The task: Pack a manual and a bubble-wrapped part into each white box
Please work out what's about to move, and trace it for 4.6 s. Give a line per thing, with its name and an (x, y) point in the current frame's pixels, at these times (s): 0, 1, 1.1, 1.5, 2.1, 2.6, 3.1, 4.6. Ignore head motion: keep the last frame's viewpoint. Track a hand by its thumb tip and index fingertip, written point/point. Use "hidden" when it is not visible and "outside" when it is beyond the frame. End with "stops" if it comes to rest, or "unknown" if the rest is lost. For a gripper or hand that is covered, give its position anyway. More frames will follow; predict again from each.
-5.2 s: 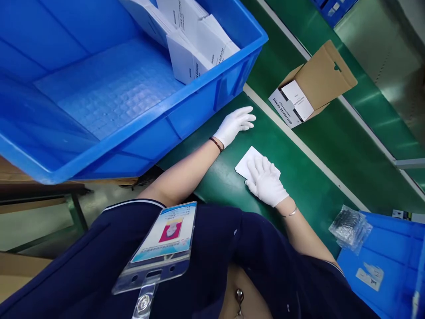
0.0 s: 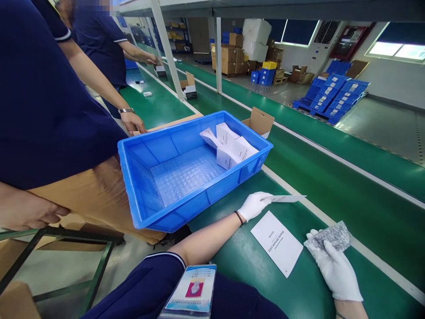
white paper manual: (284, 198) (298, 198) (298, 198) (290, 197) (278, 189) (265, 184) (308, 166) outside
white paper manual: (277, 243) (277, 243) (277, 243) (277, 243) (277, 243) (277, 243) (277, 243) (277, 230)
bubble-wrapped part: (328, 239) (330, 238) (330, 239) (331, 224) (282, 154) (293, 165) hidden hidden
left hand: (271, 200)/(277, 198) (270, 196)/(275, 195) (270, 196)/(274, 195) (265, 197)/(272, 190) (260, 192)/(261, 178) (260, 188)/(257, 173) (261, 185)/(261, 178) (268, 193)/(274, 196)
right hand: (324, 237)/(321, 231) (326, 239)/(321, 231) (327, 240)/(321, 231) (328, 223)/(330, 214) (287, 152)/(288, 150) (268, 185)/(266, 175) (298, 170)/(304, 165) (284, 237)/(281, 232)

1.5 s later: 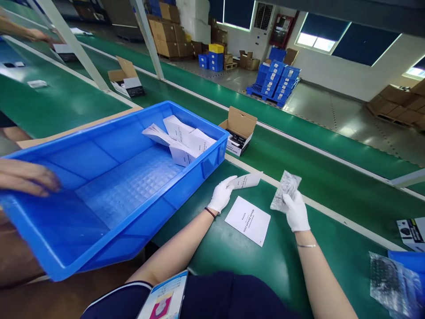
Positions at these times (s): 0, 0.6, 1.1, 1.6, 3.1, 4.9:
white paper manual: (245, 181) (235, 175) (222, 173) (261, 147) (346, 203) (346, 203)
white paper manual: (248, 221) (248, 221) (248, 221) (248, 221) (247, 211) (248, 179)
bubble-wrapped part: (286, 191) (240, 140) (250, 149) hidden hidden hidden
bubble-wrapped part: (393, 284) (393, 284) (393, 284) (393, 284) (393, 284) (362, 242)
left hand: (232, 185)/(237, 177) (226, 182)/(225, 168) (226, 178)/(220, 164) (225, 174)/(225, 168) (233, 180)/(239, 182) (236, 182)/(235, 179)
right hand: (284, 191)/(285, 184) (245, 138)/(245, 136) (232, 173)/(229, 164) (256, 153)/(260, 147) (253, 215)/(251, 211) (353, 239)/(356, 242)

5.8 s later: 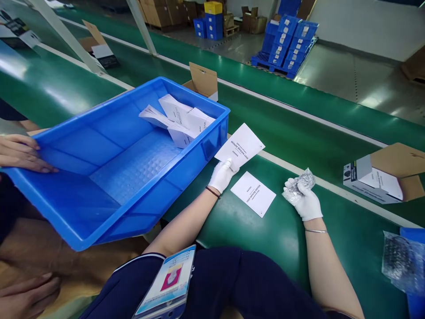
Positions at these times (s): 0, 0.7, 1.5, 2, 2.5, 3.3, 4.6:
white paper manual: (240, 148) (246, 150) (247, 154) (237, 169) (238, 164) (261, 115) (286, 144)
bubble-wrapped part: (299, 185) (304, 185) (300, 185) (260, 136) (238, 119) hidden hidden
left hand: (233, 158)/(233, 152) (234, 159)/(235, 152) (236, 160)/(236, 150) (233, 168)/(236, 159) (232, 164)/(237, 155) (230, 156)/(232, 149) (246, 171)/(246, 175)
right hand: (299, 184)/(296, 180) (298, 183)/(295, 177) (296, 184)/(294, 177) (269, 140)/(263, 135) (243, 116)/(244, 117) (258, 126)/(259, 117) (248, 205)/(249, 183)

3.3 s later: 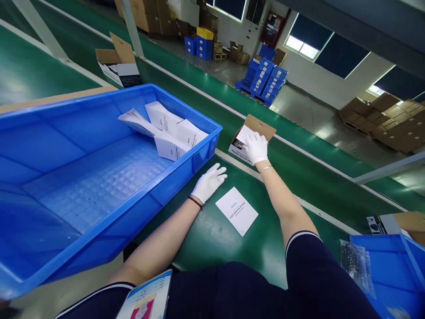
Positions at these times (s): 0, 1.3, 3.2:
white paper manual: (248, 137) (268, 164) (268, 164)
white paper manual: (237, 211) (235, 201) (228, 170)
bubble-wrapped part: (357, 265) (357, 265) (288, 212)
left hand: (217, 171)/(218, 164) (232, 186)/(231, 190) (214, 172)/(217, 170)
right hand: (244, 146)/(244, 138) (231, 221)/(233, 199) (287, 211)/(285, 200)

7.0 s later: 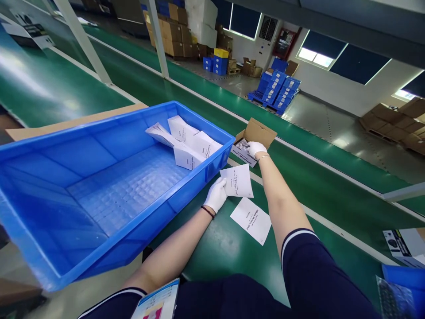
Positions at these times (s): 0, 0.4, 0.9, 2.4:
white paper manual: (237, 181) (231, 180) (268, 154) outside
bubble-wrapped part: (244, 147) (254, 153) hidden hidden
empty blue plastic bin: (408, 291) (408, 291) (408, 291) outside
left hand: (228, 178)/(229, 174) (229, 178)/(228, 172) (232, 181)/(235, 177) outside
right hand: (244, 145)/(247, 144) (236, 179)/(232, 166) (259, 156)/(263, 150) unknown

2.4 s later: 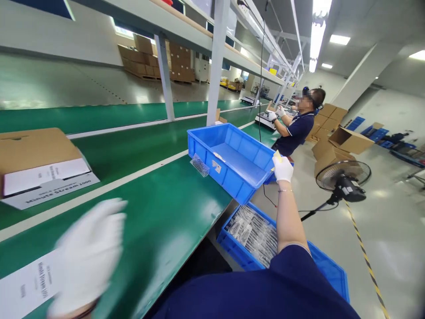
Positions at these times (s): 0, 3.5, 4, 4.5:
empty blue plastic bin: (234, 159) hidden hidden (327, 294)
left hand: (173, 207)/(177, 195) (208, 223)/(218, 208) stops

